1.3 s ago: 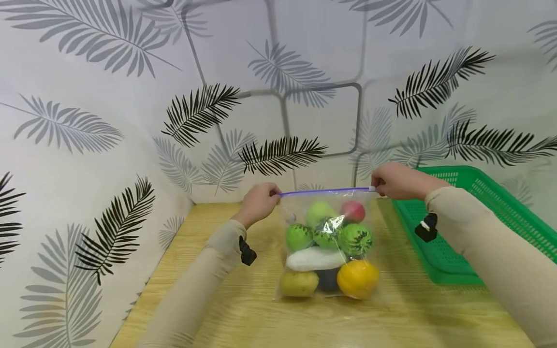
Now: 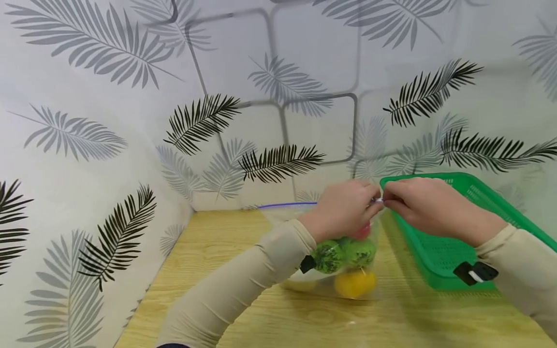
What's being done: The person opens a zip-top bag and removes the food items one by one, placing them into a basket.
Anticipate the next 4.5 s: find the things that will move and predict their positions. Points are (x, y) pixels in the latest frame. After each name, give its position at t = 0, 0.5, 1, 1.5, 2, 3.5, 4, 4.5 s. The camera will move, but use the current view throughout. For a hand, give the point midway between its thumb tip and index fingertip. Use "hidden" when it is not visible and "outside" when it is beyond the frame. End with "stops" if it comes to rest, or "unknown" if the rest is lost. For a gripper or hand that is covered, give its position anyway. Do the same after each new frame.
green pear: (325, 228) (329, 234) (324, 222) (326, 224) (328, 225) (333, 208) (438, 199) (447, 254)
left hand: (371, 202) (364, 200) (317, 199) (276, 198) (279, 200) (304, 227) stops

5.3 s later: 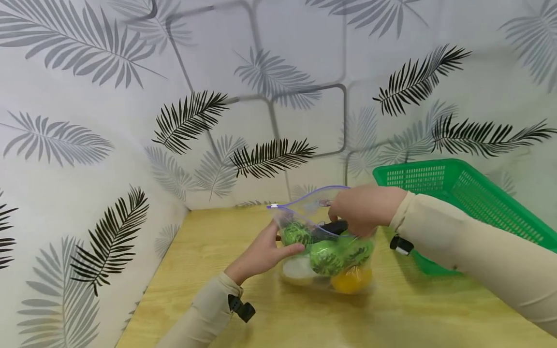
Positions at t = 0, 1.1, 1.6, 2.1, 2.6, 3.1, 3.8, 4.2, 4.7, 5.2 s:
red apple: hidden (426, 210) (435, 188) stops
green round vegetable with dark markings: (356, 248) (356, 248) (356, 248) (356, 248) (356, 248) (357, 246) (347, 238) (335, 214) (417, 194) (424, 218)
right hand: (341, 220) (409, 206) (410, 210) (340, 209) (340, 225) (345, 235) (342, 230) (333, 209) (406, 191) (409, 207)

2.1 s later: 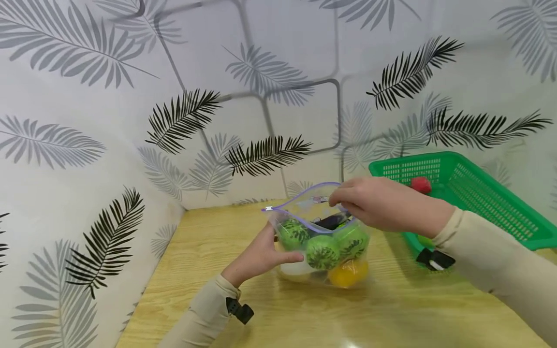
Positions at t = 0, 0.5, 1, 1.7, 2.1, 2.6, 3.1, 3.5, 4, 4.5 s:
green round vegetable with dark markings: (351, 241) (351, 241) (352, 242) (342, 234) (329, 210) (410, 189) (419, 212) (417, 205) (414, 192) (414, 192)
right hand: (334, 205) (335, 221) (340, 231) (337, 226) (327, 205) (401, 186) (404, 201) (351, 191) (327, 214) (327, 215)

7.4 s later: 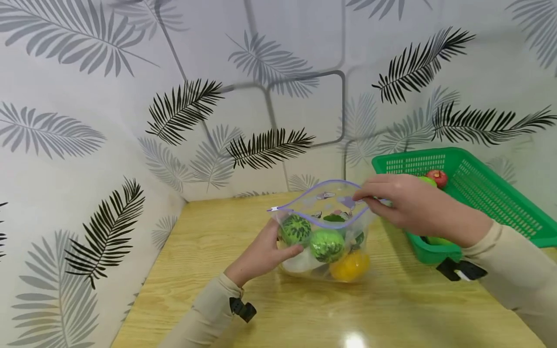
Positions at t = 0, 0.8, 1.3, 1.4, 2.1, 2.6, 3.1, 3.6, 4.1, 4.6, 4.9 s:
green round vegetable with dark markings: (326, 245) (326, 245) (333, 260) (334, 262) (334, 226) (385, 182) (430, 212) (439, 212) (458, 211) stops
right hand: (355, 201) (327, 223) (323, 238) (325, 242) (328, 219) (383, 177) (416, 204) (399, 199) (333, 211) (307, 225) (305, 225)

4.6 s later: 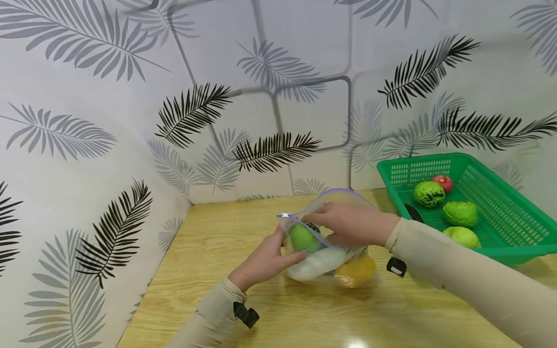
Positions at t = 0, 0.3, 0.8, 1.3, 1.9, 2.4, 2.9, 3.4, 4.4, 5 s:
green round vegetable with dark markings: (305, 237) (308, 238) (311, 237) (324, 221) (410, 197) (443, 219) (441, 216) stops
white radish with green leaves: (318, 263) (318, 263) (318, 263) (318, 263) (318, 263) (318, 263) (318, 263) (318, 263) (323, 261) (320, 242)
left hand: (300, 231) (301, 231) (301, 231) (301, 232) (303, 234) (308, 241) (310, 241) (313, 245) stops
right hand: (313, 227) (311, 227) (310, 225) (322, 218) (405, 198) (431, 212) (387, 208) (333, 225) (340, 249) (328, 231)

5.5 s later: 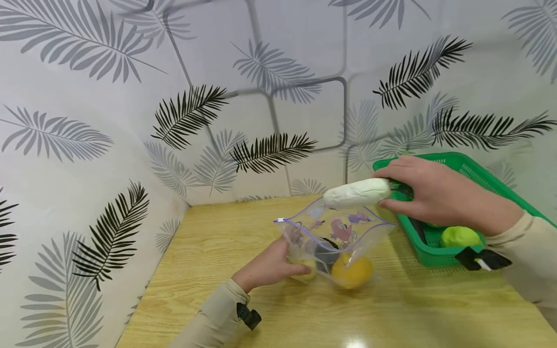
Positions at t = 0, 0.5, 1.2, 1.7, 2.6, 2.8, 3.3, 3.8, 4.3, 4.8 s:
white radish with green leaves: (358, 193) (441, 189) (418, 211) stops
dark avocado: (326, 254) (326, 254) (326, 254) (326, 254) (325, 252) (325, 253) (323, 248) (331, 230) (384, 198) (438, 222)
right hand: (371, 194) (441, 189) (419, 209) (342, 232) (322, 244) (319, 242) (321, 240) (328, 229) (378, 203) (425, 220)

